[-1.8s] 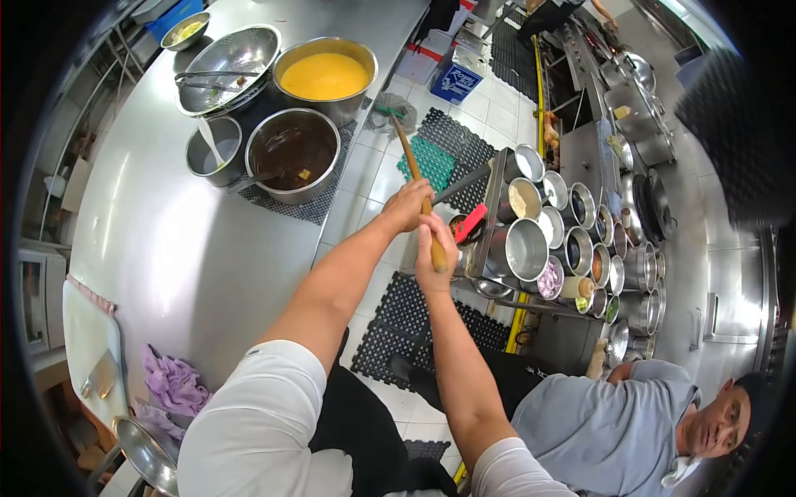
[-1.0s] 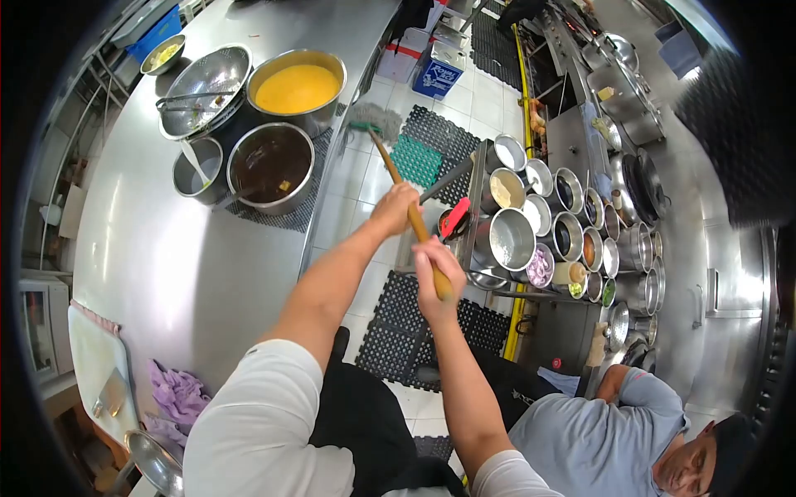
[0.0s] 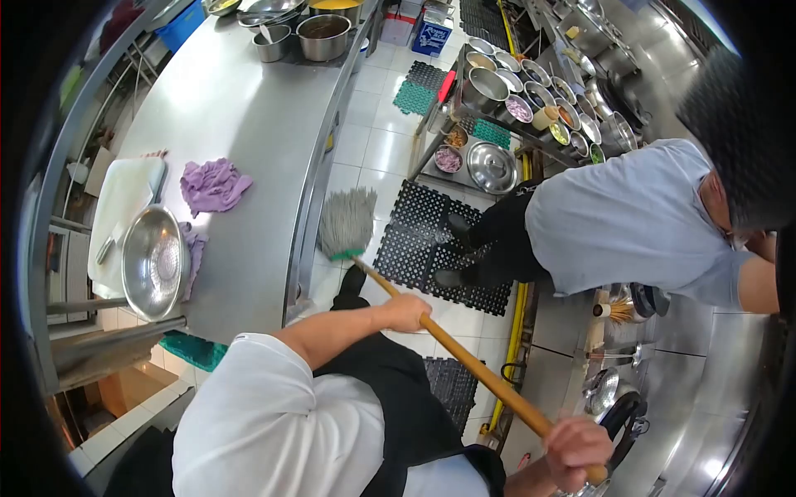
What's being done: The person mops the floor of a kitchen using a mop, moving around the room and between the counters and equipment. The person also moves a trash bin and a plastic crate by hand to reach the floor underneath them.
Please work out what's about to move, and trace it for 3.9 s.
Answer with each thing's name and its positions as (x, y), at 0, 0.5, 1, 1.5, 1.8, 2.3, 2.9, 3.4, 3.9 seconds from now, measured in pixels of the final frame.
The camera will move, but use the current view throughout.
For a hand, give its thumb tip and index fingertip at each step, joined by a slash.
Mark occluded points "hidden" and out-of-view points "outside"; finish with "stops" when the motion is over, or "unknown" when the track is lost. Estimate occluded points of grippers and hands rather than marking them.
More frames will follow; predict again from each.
string mop with wooden handle: (391, 291) (361, 221) (360, 275) (365, 363) (375, 258) (399, 199) (389, 404) (384, 439) (370, 367)
left hand: (428, 324)/(419, 319) (395, 248)/(389, 247) (386, 291)/(384, 283) (408, 371)/(393, 371) (414, 282)/(400, 282) (414, 227)/(419, 217) (406, 399)/(406, 397) (393, 423)/(399, 421) (377, 343)/(378, 334)
right hand: (567, 467)/(555, 462) (421, 397)/(416, 393) (404, 431)/(403, 431) outside (418, 432)/(413, 430) (427, 296)/(422, 294) outside outside outside

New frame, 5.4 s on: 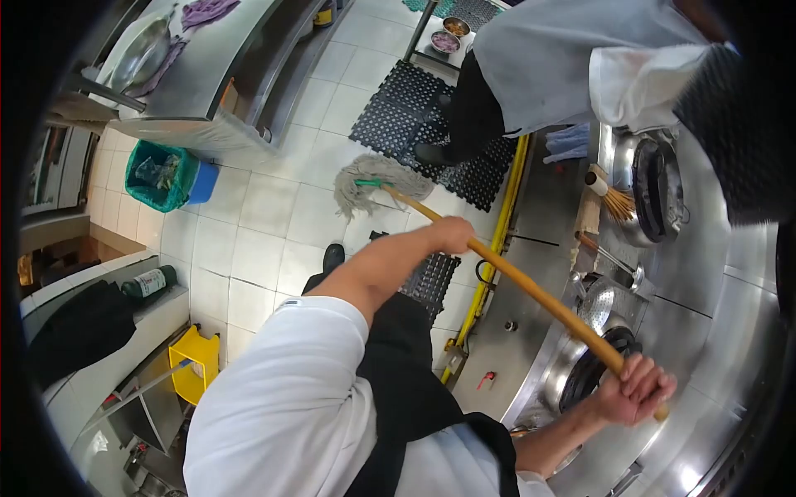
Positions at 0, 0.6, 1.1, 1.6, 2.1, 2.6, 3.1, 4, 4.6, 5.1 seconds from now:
string mop with wooden handle: (432, 216) (378, 207) (525, 305) (484, 302) (272, 304) (193, 345) (310, 359) (218, 399) (236, 434) (227, 455)
left hand: (467, 245)/(462, 242) (398, 226)/(390, 216) (532, 316)/(525, 312) (516, 313)/(512, 308) (336, 270)/(333, 270) (227, 313)/(224, 310) (374, 311)/(372, 305) (253, 350)/(252, 346) (260, 390)/(260, 386) (251, 405)/(252, 403)
right hand: (670, 390)/(660, 381) (544, 356)/(537, 350) (642, 458)/(635, 454) (645, 453)/(638, 446) (500, 433)/(480, 427) (272, 391)/(267, 388) (515, 485)/(511, 466) (289, 487)/(292, 483) outside outside

